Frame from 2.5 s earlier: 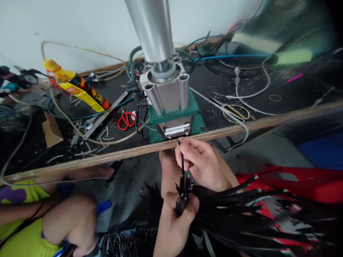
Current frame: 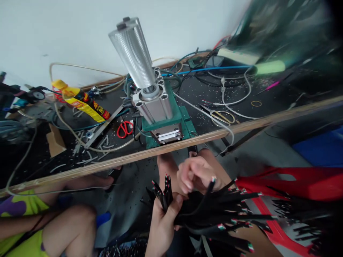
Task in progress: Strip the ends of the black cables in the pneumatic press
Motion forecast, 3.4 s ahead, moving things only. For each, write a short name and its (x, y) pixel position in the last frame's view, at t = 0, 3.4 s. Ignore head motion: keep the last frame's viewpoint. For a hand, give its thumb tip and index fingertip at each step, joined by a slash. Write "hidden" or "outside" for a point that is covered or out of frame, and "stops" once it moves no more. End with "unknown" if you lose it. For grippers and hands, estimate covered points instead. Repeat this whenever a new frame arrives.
bundle of black cables: (174, 206) (167, 191)
right hand: (186, 168)/(182, 188) (177, 163)/(178, 186)

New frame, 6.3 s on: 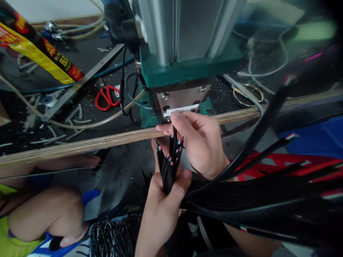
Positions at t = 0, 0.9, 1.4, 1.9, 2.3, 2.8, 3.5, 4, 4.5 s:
bundle of black cables: (170, 175) (183, 207) (178, 207) (183, 206) (187, 198) (178, 181) (175, 173) (174, 171) (169, 173)
left hand: (190, 168)/(181, 162) (186, 196)/(180, 193) (189, 191)/(179, 181) (195, 193)/(185, 183) (195, 192)/(180, 204) (190, 179)/(181, 192) (188, 174)/(183, 171) (186, 174)/(177, 164) (187, 172)/(180, 177)

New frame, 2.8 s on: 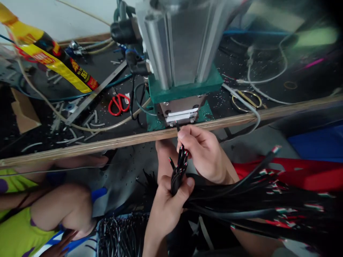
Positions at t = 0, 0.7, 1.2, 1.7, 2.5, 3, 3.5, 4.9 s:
bundle of black cables: (178, 178) (176, 171) (175, 170) (171, 171) (181, 201) (177, 201) (176, 201) (178, 191)
left hand: (189, 177)/(182, 189) (187, 173)/(184, 171) (186, 173)/(179, 164) (187, 171)/(181, 176) (182, 184)/(175, 173) (188, 198)/(185, 190) unknown
right hand: (174, 130)/(182, 149) (171, 118)/(179, 141) (171, 118)/(183, 140) (166, 122)/(173, 140) unknown

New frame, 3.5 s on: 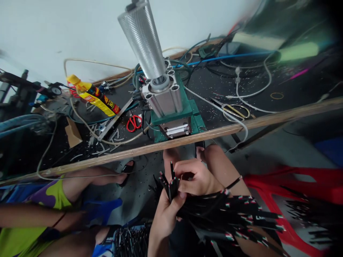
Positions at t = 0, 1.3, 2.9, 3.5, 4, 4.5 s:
bundle of black cables: (176, 196) (178, 189) (172, 180) (176, 192) (178, 198) (173, 190)
right hand: (166, 194)/(175, 187) (177, 139)/(177, 154) (171, 132)/(174, 148) (185, 149)/(185, 168) (196, 157)/(194, 181) (173, 172)/(187, 177)

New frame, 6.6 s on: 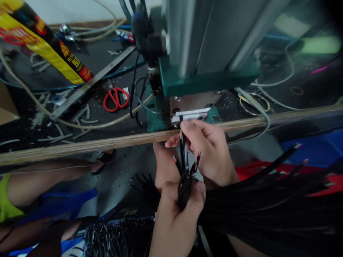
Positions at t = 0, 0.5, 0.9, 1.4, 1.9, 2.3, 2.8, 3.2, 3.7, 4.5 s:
bundle of black cables: (185, 187) (189, 209) (183, 209) (185, 203) (184, 183) (180, 182) (179, 181) (179, 191) (177, 198) (182, 189)
left hand: (194, 186)/(192, 198) (199, 195)/(182, 167) (192, 191)/(182, 184) (197, 191)/(188, 183) (196, 179)/(196, 199) (191, 176)/(188, 190) (191, 176)/(187, 188) (189, 183)/(180, 167) (187, 186)/(184, 186) (194, 182)/(188, 192)
right hand: (178, 119)/(184, 145) (217, 172)/(213, 192) (265, 216)/(237, 218) (189, 161)/(200, 185) (176, 121)/(182, 149) (175, 117)/(183, 146) (172, 116)/(186, 145) (188, 140)/(180, 167) (226, 193)/(212, 210) (191, 140)/(200, 159)

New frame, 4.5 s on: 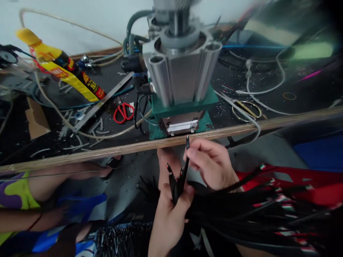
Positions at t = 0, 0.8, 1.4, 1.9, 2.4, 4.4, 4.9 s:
bundle of black cables: (178, 189) (179, 182) (178, 180) (178, 181) (177, 198) (179, 192) (178, 192)
left hand: (190, 183)/(186, 193) (190, 182)/(188, 195) (189, 179)/(185, 182) (189, 180)/(188, 194) (184, 189)/(187, 191) unknown
right hand: (182, 147)/(191, 163) (172, 130)/(180, 154) (172, 129)/(181, 153) (169, 132)/(179, 153) (183, 171)/(193, 183) (171, 129)/(186, 149) (170, 129)/(180, 147)

